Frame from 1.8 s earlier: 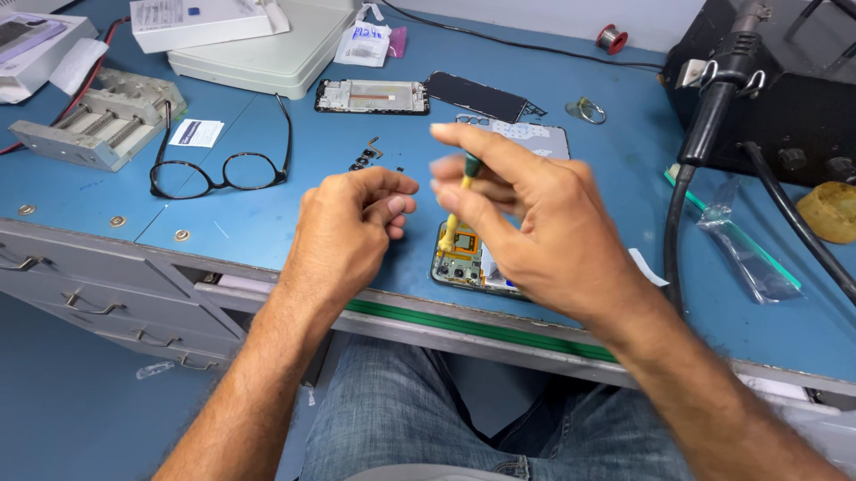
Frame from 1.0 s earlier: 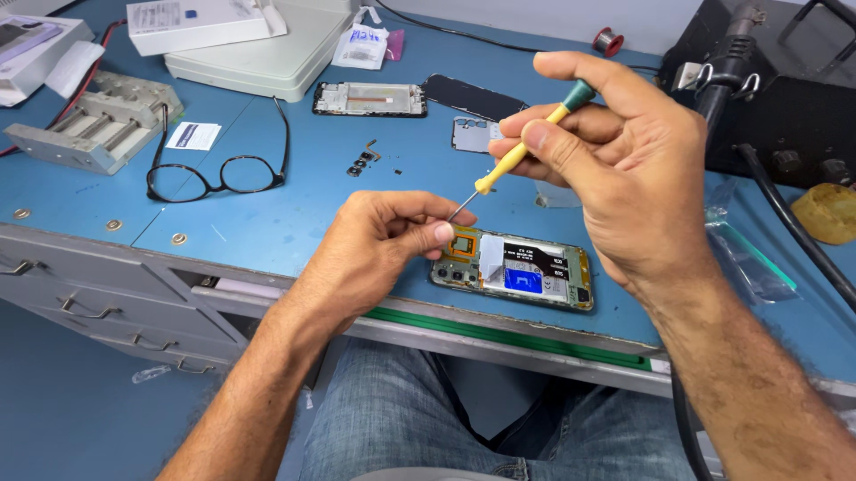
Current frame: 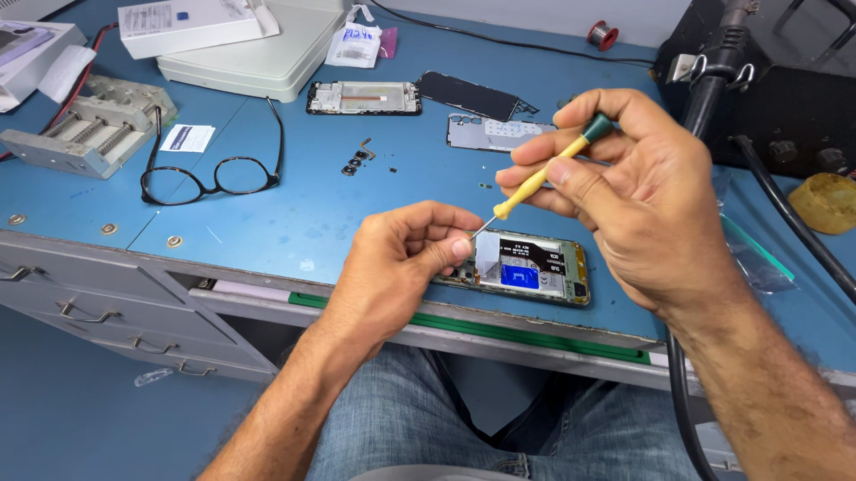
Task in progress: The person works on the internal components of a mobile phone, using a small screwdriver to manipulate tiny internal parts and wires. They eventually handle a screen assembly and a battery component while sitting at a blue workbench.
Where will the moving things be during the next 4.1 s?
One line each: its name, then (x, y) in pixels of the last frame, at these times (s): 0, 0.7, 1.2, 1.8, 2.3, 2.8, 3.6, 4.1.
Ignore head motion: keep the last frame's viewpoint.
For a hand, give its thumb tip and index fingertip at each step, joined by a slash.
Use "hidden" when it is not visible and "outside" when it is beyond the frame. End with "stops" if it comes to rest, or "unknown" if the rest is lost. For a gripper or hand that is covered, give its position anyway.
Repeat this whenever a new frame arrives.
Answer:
small yellow screwdriver with green cap: (538, 180) (513, 216) (504, 221) (506, 218) (502, 215) (495, 218) (489, 227) (515, 163)
left hand: (469, 240)/(478, 225) (452, 264)/(478, 231) (455, 265)/(471, 235) (355, 144)/(376, 123) (368, 164)/(386, 144) (383, 148)/(391, 154) (423, 203)/(432, 190) (447, 226)/(459, 199)
right hand: (556, 158)/(553, 123) (518, 202)/(517, 174) (507, 212)/(501, 177) (503, 215)/(496, 153) (503, 211)/(492, 137) (492, 213)/(476, 138) (481, 217)/(467, 143) (520, 127)/(529, 63)

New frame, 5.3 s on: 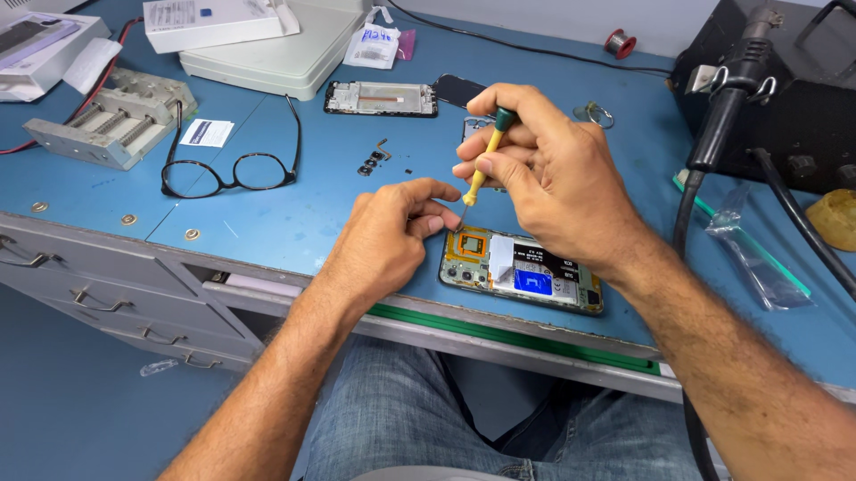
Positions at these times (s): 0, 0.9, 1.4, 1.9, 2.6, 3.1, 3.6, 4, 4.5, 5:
small yellow screwdriver with green cap: (484, 166) (482, 173) (481, 172) (483, 175) (533, 187) (554, 162) stops
Samsung phone with back cover off: (520, 269) (520, 269) (520, 269) (519, 267) (521, 262) (518, 222) (531, 184) (528, 196) (519, 195) (527, 195)
left hand: (443, 217)/(458, 194) (375, 133)/(400, 118) (313, 137)/(322, 111) (468, 299)/(452, 169) (462, 299)/(468, 158) (482, 236)/(456, 107) (494, 134)/(458, 120) (492, 174)/(515, 153) (545, 192)/(452, 76) (559, 216)/(539, 87)
right hand: (485, 156)/(475, 110) (469, 171)/(470, 117) (474, 162)/(478, 109) (478, 161)/(480, 108) (566, 192)/(581, 157) (516, 269)/(513, 194) (587, 154)/(504, 163) (577, 170)/(501, 180) (567, 164)/(487, 190) (571, 168)/(498, 181)

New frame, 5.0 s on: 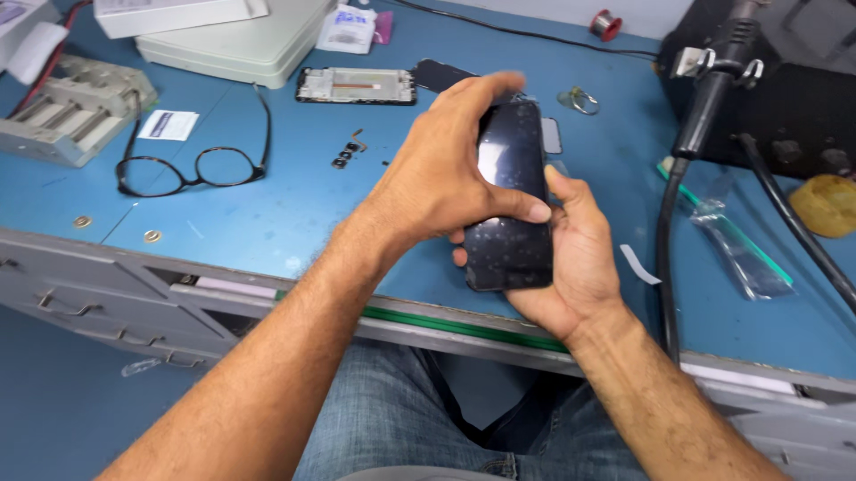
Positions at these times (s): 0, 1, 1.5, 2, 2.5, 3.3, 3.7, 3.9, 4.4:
Samsung phone with back cover off: (508, 194) (496, 204) (502, 200) (500, 206) (476, 187) (467, 187) (446, 161) (446, 165) (459, 169)
left hand: (543, 215)/(520, 78) (491, 81)/(484, 68) (482, 179)/(468, 126) (497, 177)/(470, 108) (436, 131)/(438, 121) (461, 166)/(484, 169) (437, 166)/(448, 141) (440, 171)/(447, 142) (456, 181)/(465, 147)
right hand: (555, 164)/(479, 178) (542, 171)/(460, 193) (561, 167)/(472, 186) (571, 156)/(467, 180) (481, 246)/(452, 193) (490, 228)/(500, 159) (540, 206)/(517, 176) (551, 193)/(518, 172) (565, 186)/(535, 180)

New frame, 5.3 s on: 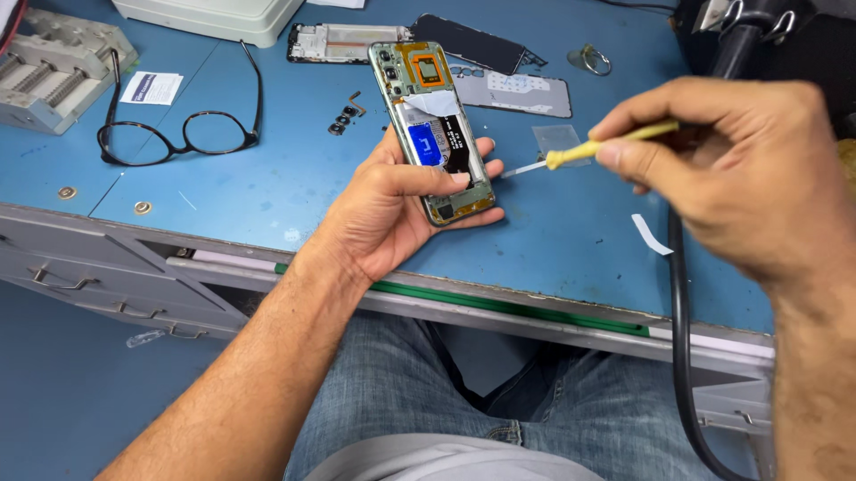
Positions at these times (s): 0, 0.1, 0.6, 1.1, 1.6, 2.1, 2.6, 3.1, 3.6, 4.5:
small yellow screwdriver with green cap: (599, 147) (594, 163) (575, 175) (576, 184) (577, 184) (576, 184) (600, 188) (586, 194) (660, 162) (660, 162)
Samsung phone with back cover off: (431, 134) (433, 135) (433, 137) (433, 139) (436, 140) (437, 140) (443, 141) (437, 144) (455, 152) (466, 177)
left hand: (459, 185)/(450, 109) (454, 190)/(449, 109) (448, 191)/(447, 109) (450, 190)/(448, 112) (440, 138)/(461, 122) (449, 177)/(457, 122) (448, 181)/(462, 124) (445, 178)/(454, 124) (471, 182)/(481, 123) (482, 206)/(491, 152)
right hand: (604, 145)/(601, 131) (598, 161)/(597, 152) (576, 180)/(576, 167) (564, 185)/(563, 175) (574, 164)/(572, 161) (569, 159)/(579, 164) (552, 186)/(567, 162) (564, 185)/(575, 189) (597, 176)/(593, 160) (523, 230)/(516, 224)

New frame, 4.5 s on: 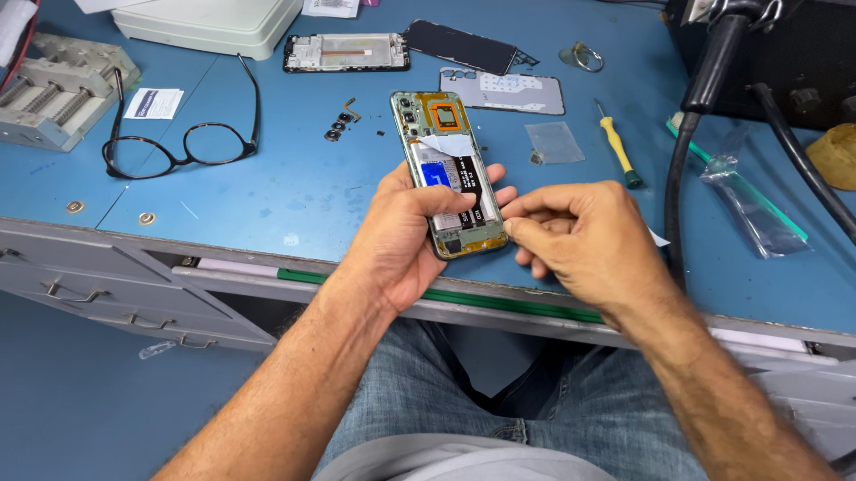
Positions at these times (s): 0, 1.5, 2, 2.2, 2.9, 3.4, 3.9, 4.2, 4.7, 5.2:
Samsung phone with back cover off: (449, 174) (445, 180) (440, 183) (439, 183) (440, 185) (437, 161) (516, 186) (475, 174) (474, 154) (467, 165)
left hand: (466, 201)/(473, 148) (463, 200)/(463, 153) (463, 205)/(460, 155) (461, 204)/(458, 154) (460, 204)/(458, 157) (472, 182)/(470, 131) (498, 146)/(518, 159) (470, 163)/(468, 148) (475, 148)/(462, 133) (465, 159)/(453, 146)
right hand: (508, 223)/(502, 218) (512, 219)/(504, 219) (505, 221)/(502, 216) (508, 221)/(500, 216) (509, 220)/(497, 214) (501, 203)/(489, 188) (553, 101)/(549, 75) (559, 179)/(538, 172) (554, 192)/(538, 192) (550, 190)/(537, 209)

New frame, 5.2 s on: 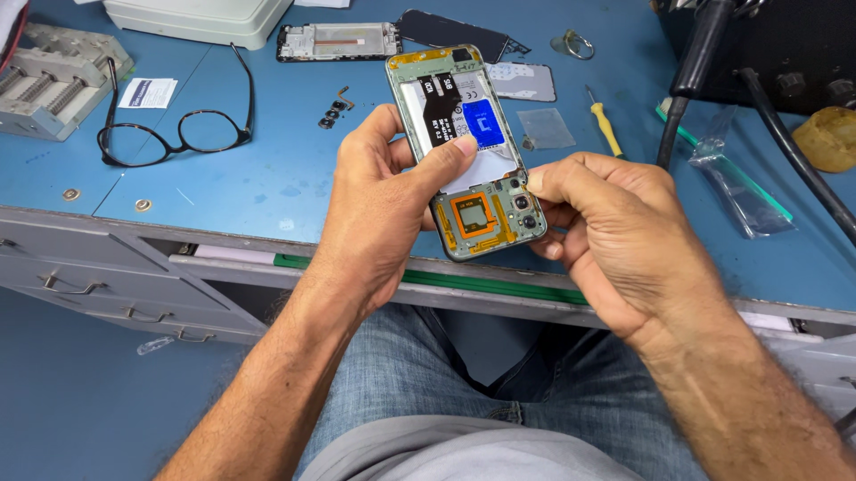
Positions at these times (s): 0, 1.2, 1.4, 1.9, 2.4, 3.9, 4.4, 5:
Samsung phone with back cover off: (465, 150) (465, 155) (464, 155) (459, 159) (461, 156) (461, 141) (461, 130) (454, 124)
left hand: (464, 143)/(451, 132) (465, 149)/(451, 127) (466, 148)/(451, 128) (460, 149)/(446, 134) (462, 151)/(445, 132) (459, 132)/(453, 116) (445, 118)/(448, 104) (439, 110)/(443, 94)
right hand: (547, 175)/(535, 194) (524, 185)/(511, 199) (525, 185)/(511, 201) (514, 185)/(502, 202) (521, 186)/(510, 203) (526, 170)/(522, 186) (539, 142)/(521, 168) (544, 152)/(517, 149)

